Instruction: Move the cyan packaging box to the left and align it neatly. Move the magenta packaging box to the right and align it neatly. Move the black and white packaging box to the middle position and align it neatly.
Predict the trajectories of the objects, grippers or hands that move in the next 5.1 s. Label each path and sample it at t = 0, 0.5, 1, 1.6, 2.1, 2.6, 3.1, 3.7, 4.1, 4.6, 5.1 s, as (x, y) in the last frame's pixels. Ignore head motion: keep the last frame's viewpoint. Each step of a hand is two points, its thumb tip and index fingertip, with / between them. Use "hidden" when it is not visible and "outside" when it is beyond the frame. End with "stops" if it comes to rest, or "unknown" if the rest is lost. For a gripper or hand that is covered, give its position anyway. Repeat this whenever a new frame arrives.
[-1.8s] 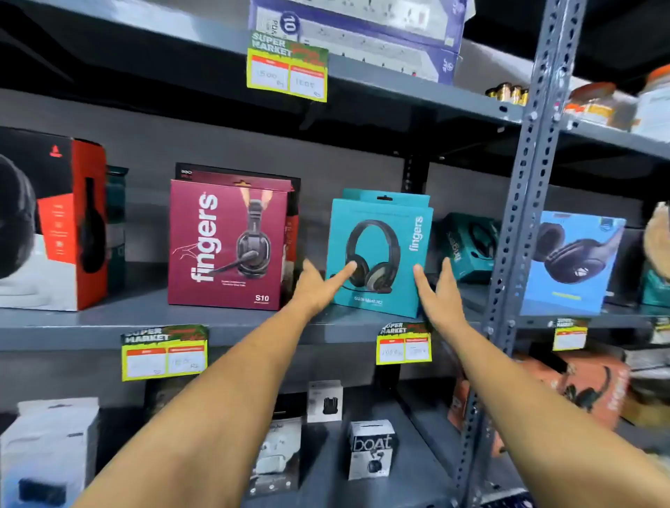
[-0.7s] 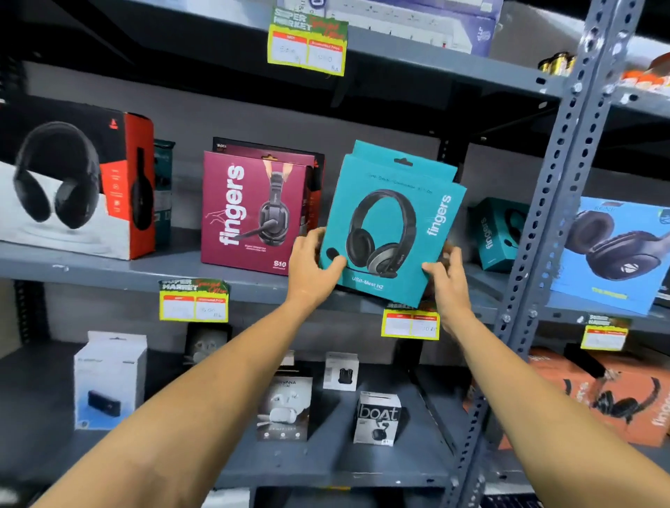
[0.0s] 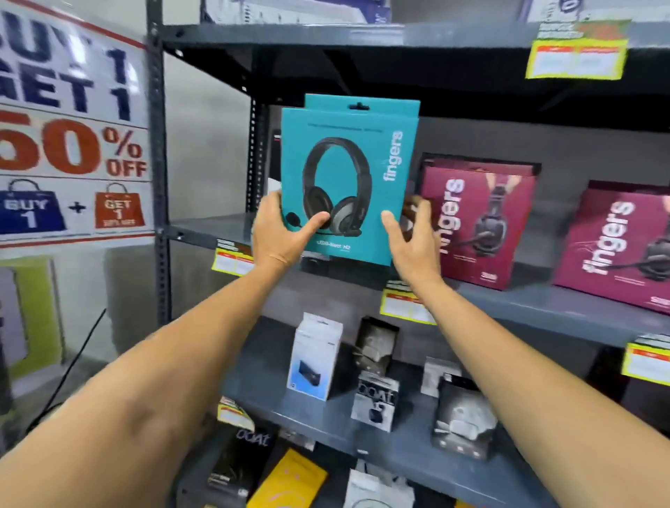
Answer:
cyan Fingers headset box: (347, 181) (226, 173) (225, 185) stops
magenta Fingers headset box: (474, 223) (474, 223) (474, 223) (474, 223) (462, 221) (476, 217) (582, 237) (646, 248) (639, 256) stops
left hand: (325, 210)/(293, 201) (203, 192)/(181, 184) (205, 206)/(178, 192) (345, 225)/(334, 209) (440, 229)/(419, 231) (444, 220)/(426, 224) (543, 258)/(514, 234) (613, 286)/(573, 261) (552, 252)/(527, 243) (354, 217)/(333, 209) (312, 218)/(286, 192)
right hand: (385, 211)/(404, 204) (248, 203)/(260, 205) (250, 210)/(261, 207) (426, 219)/(443, 213) (484, 238)/(518, 238) (519, 230)/(535, 235) (623, 268)/(648, 262) outside (644, 283)/(669, 275) (404, 237)/(432, 213) (341, 222)/(366, 207)

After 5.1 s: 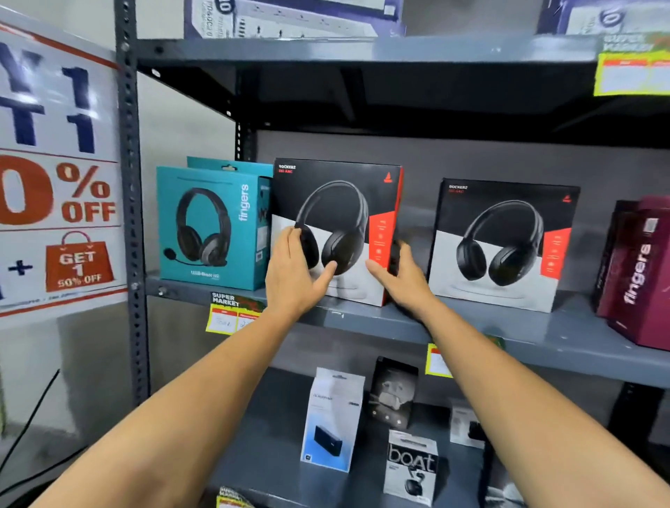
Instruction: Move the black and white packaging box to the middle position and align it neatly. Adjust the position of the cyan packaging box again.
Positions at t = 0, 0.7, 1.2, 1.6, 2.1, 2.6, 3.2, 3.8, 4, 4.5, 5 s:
cyan Fingers headset box: (211, 225) (211, 225) (211, 225) (211, 225) (211, 225) (211, 225) (234, 221) (330, 236) (333, 237) (338, 236) (339, 236)
black and white Rockerz headphone box: (334, 230) (368, 228) (471, 238) (526, 249) stops
left hand: (331, 261)/(296, 231) (335, 243)/(298, 232) (433, 265)/(392, 250) (481, 284)/(440, 268) (430, 276)/(421, 275) (238, 263)/(218, 248) (230, 256)/(189, 231) (316, 272)/(284, 245) (315, 267)/(298, 249) (320, 271)/(314, 253) (317, 274)/(313, 259)
right hand: (367, 263)/(390, 243) (420, 250)/(416, 244) (527, 270)/(524, 249) (584, 286)/(575, 271) (547, 299)/(567, 305) (344, 282)/(359, 288) (252, 249)/(275, 241) (341, 251)/(373, 252) (335, 252)/(380, 252) (346, 263)/(361, 258) (342, 263)/(358, 260)

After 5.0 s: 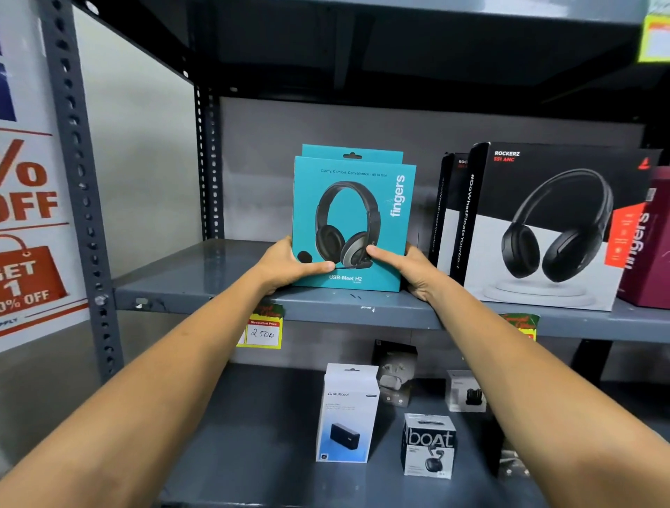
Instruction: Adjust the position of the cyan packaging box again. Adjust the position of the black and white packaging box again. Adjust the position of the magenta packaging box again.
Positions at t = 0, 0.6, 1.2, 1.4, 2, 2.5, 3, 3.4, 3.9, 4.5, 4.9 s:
cyan Fingers headset box: (351, 220) (336, 221) stops
magenta Fingers headset box: (648, 241) (648, 241) (648, 241) (648, 241) (648, 241) (648, 241) (648, 241) outside outside outside outside
black and white Rockerz headphone box: (555, 225) (555, 225) (534, 221) (531, 220) (533, 222) (532, 221) (551, 223) stops
left hand: (335, 265)/(319, 248) (362, 243)/(328, 224) (519, 280)/(445, 254) (515, 278)/(454, 253) (527, 280)/(459, 259) (517, 280)/(467, 269) (549, 249)/(492, 234) (544, 259)/(461, 225) (539, 263)/(470, 221) outside/(657, 227) outside/(638, 267)
right hand: (364, 251)/(369, 245) (490, 231)/(495, 233) (559, 265)/(554, 257) (552, 265)/(546, 259) (552, 271)/(558, 263) (551, 271)/(555, 258) outside outside outside outside outside

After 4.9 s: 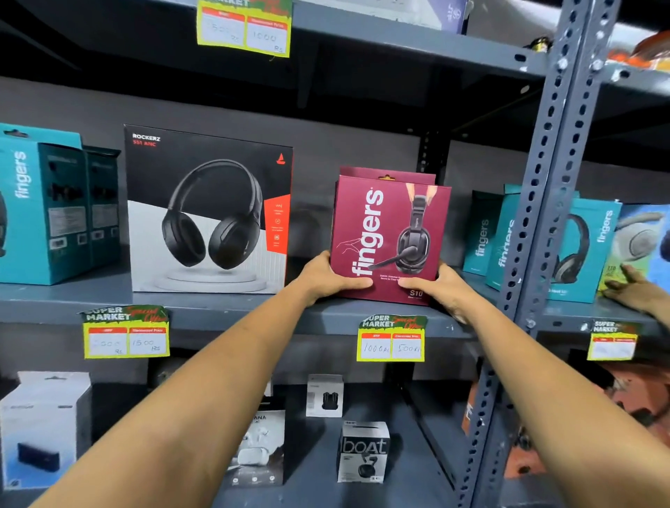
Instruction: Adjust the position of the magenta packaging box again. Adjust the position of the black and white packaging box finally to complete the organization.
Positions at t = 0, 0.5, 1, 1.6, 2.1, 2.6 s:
left hand: (376, 285)/(350, 262) (380, 286)/(343, 262) (376, 288)/(340, 265) (250, 244)/(230, 233) (169, 270)/(141, 252) (169, 272)/(148, 258)
right hand: (396, 284)/(408, 262) (396, 275)/(402, 267) (400, 274)/(408, 269) (385, 234)/(399, 229) (239, 281)/(270, 265) (239, 283)/(273, 267)

